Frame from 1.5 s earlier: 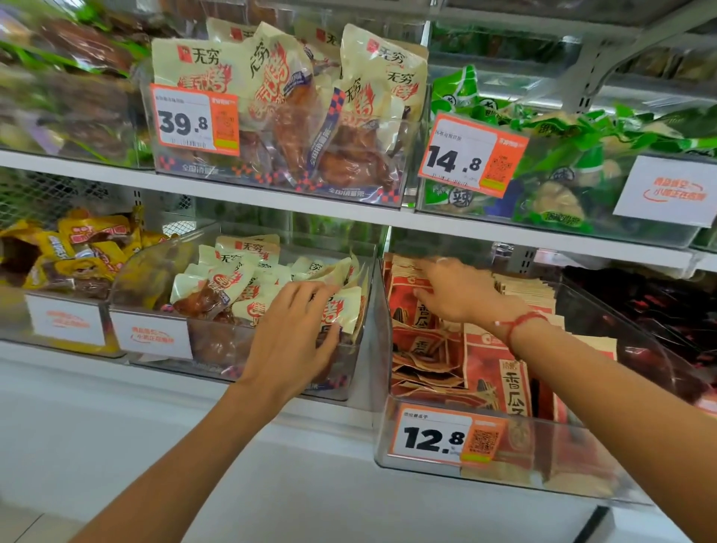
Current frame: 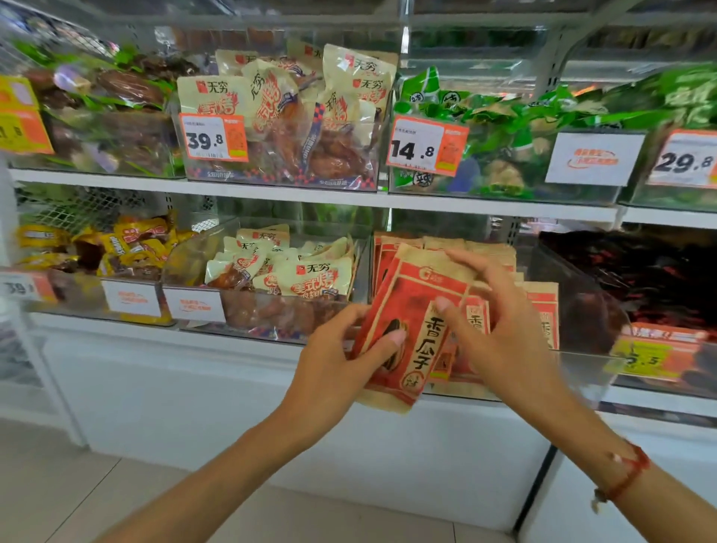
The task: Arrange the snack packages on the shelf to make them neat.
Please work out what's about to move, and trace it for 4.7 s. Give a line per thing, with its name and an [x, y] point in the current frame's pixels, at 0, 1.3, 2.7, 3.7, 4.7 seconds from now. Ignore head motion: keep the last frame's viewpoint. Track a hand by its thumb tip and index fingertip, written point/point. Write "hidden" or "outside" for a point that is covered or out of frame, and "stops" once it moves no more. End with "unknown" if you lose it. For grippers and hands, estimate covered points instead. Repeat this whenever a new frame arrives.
bunch of red sunflower seed packets: [410, 327] [375, 326] [370, 317] [386, 297] [409, 361]
left hand: [405, 332]/[399, 317] [384, 308]/[364, 283] [366, 291]/[368, 285] [392, 309]/[380, 289] [419, 344]/[419, 327]
right hand: [434, 290]/[439, 249] [377, 367]/[392, 315] [389, 349]/[378, 317] [373, 372]/[416, 270] [420, 310]/[407, 296]

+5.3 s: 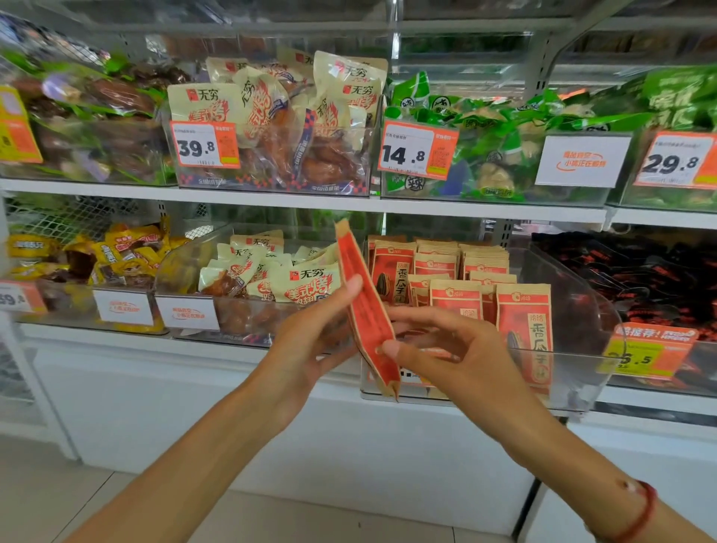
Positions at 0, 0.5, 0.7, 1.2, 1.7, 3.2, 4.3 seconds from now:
bunch of red sunflower seed packets: [366, 310] [361, 324] [378, 306] [387, 287] [376, 297] [415, 224] [386, 300]
left hand: [365, 288]/[386, 301] [380, 299]/[346, 285] [370, 308]/[352, 288] [369, 299]/[349, 282] [362, 298]/[368, 288] [327, 281]/[325, 246] [326, 285]/[331, 267]
right hand: [390, 345]/[378, 309] [362, 362]/[378, 330] [407, 327]/[401, 307] [420, 307]/[425, 278] [381, 344]/[388, 294] [430, 213]/[427, 196] [383, 300]/[372, 297]

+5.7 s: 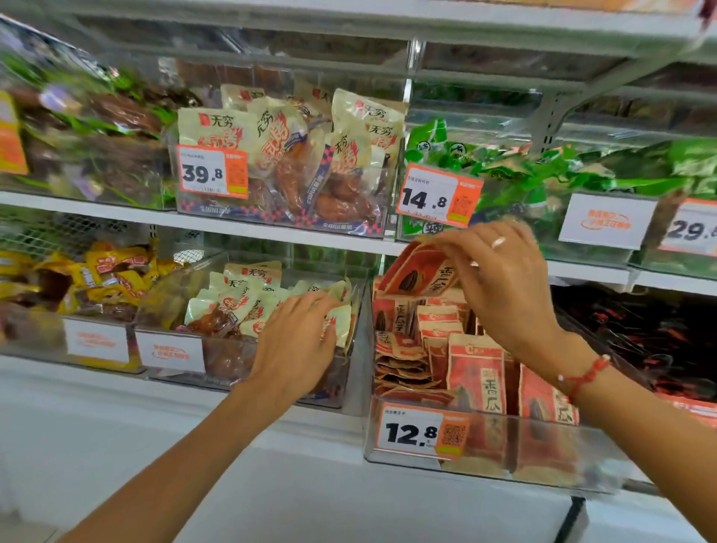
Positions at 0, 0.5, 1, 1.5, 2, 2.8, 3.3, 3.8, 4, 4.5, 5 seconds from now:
bunch of red sunflower seed packets: [423, 272] [467, 390] [433, 436] [419, 415] [431, 467] [413, 422] [408, 393] [412, 395] [413, 412] [441, 460] [398, 388]
left hand: [336, 321]/[344, 292] [439, 399]/[422, 357] [405, 414]/[408, 399] [396, 403]/[386, 369] [431, 424]/[425, 396] [402, 389]/[386, 354] [400, 400]/[404, 383] [427, 391]/[407, 373] [420, 403]/[405, 366] [461, 459]/[425, 396] [408, 377]/[377, 340]
right hand: [445, 245]/[438, 237] [498, 327]/[502, 307] [452, 388]/[443, 377] [430, 440]/[429, 392] [447, 423]/[415, 402] [441, 452]/[414, 396] [452, 398]/[443, 379] [402, 458]/[426, 363] [417, 486]/[402, 390] [456, 394]/[441, 378] [412, 451]/[409, 381]

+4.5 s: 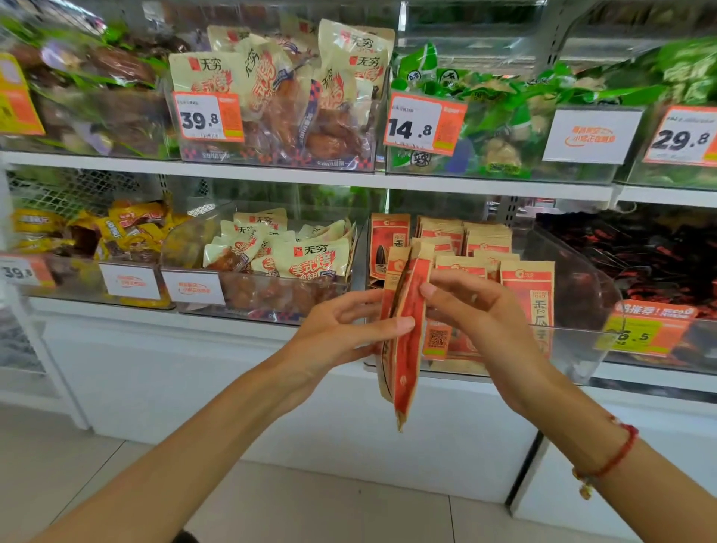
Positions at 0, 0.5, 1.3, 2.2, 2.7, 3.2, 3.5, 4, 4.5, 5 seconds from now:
bunch of red sunflower seed packets: [404, 330] [367, 276] [391, 267] [408, 276] [422, 244] [402, 213] [393, 257] [396, 268] stops
left hand: [421, 331]/[402, 297] [378, 270]/[359, 253] [368, 285]/[347, 261] [393, 287]/[388, 258] [397, 260]/[400, 223] [326, 258]/[328, 243] [333, 253]/[332, 243] [329, 256]/[328, 240] [324, 255]/[325, 241] [328, 253]/[331, 244]
right hand: [420, 286]/[409, 274] [380, 322]/[378, 273] [422, 284]/[426, 260] [435, 283]/[433, 255] [444, 243]/[445, 220] [412, 209]/[407, 196] [406, 253]/[390, 247] [392, 241]/[384, 239] [382, 247]/[389, 214] [402, 215]/[395, 215]

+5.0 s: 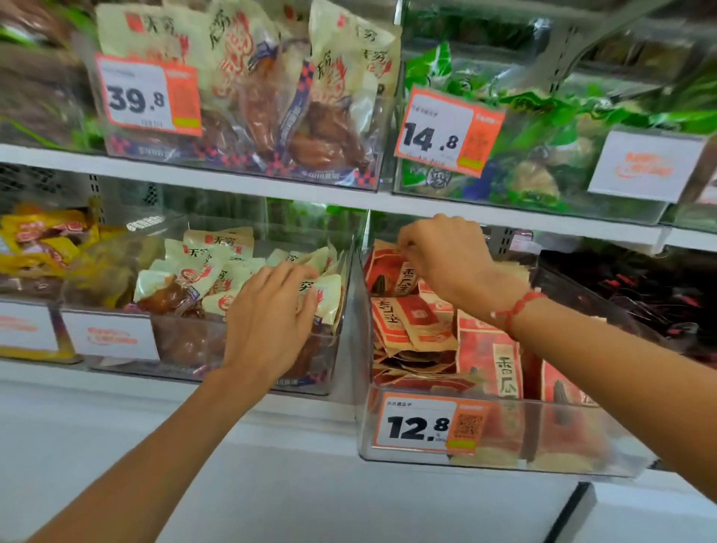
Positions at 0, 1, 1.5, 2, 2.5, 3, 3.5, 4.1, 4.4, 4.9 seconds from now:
bunch of red sunflower seed packets: [394, 272] [448, 411] [428, 352] [428, 393] [466, 419] [374, 314] [430, 325] [425, 335] [435, 359] [468, 400]
left hand: [312, 290]/[316, 277] [451, 407]/[445, 389] [402, 351]/[407, 326] [472, 386]/[425, 330] [514, 454]/[452, 345] [397, 324]/[356, 284] [419, 352]/[383, 305] [433, 343]/[401, 312] [478, 378]/[453, 328] [503, 414]/[455, 336]
right hand: [412, 243]/[400, 243] [493, 360]/[487, 354] [472, 428]/[471, 344] [474, 511]/[437, 388] [507, 320]/[472, 313] [464, 416]/[424, 356] [497, 346]/[502, 309] [472, 448]/[441, 324] [499, 439]/[425, 352] [517, 346]/[484, 314]

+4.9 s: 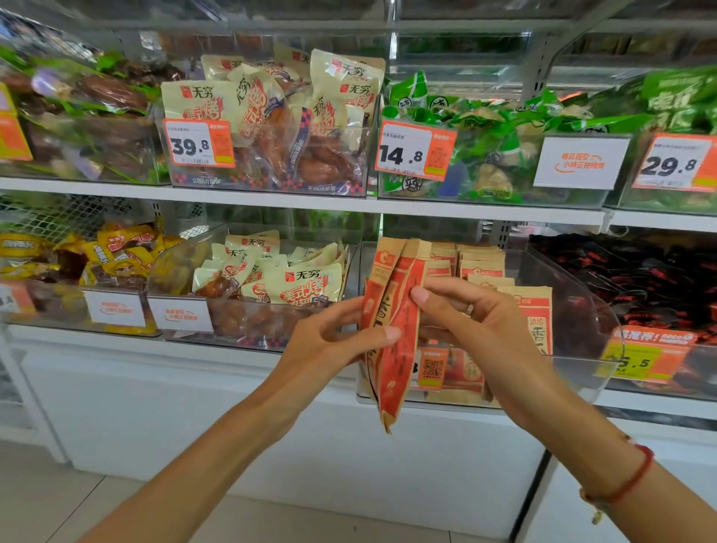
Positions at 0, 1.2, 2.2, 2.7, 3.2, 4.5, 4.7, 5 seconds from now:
bunch of red sunflower seed packets: [392, 330] [393, 278] [430, 275] [447, 196] [377, 250] [384, 244] stops
left hand: [400, 331]/[392, 296] [405, 294]/[383, 282] [389, 312]/[390, 282] [323, 242]/[327, 227] [314, 285]/[317, 264] [330, 276]/[339, 259] [394, 309]/[405, 295] [381, 361]/[412, 327]
right hand: [413, 295]/[397, 278] [401, 314]/[410, 261] [447, 285]/[459, 248] [466, 205]/[471, 181] [383, 238]/[372, 234] [433, 271]/[421, 261] [461, 297]/[454, 276] [464, 306]/[465, 287]

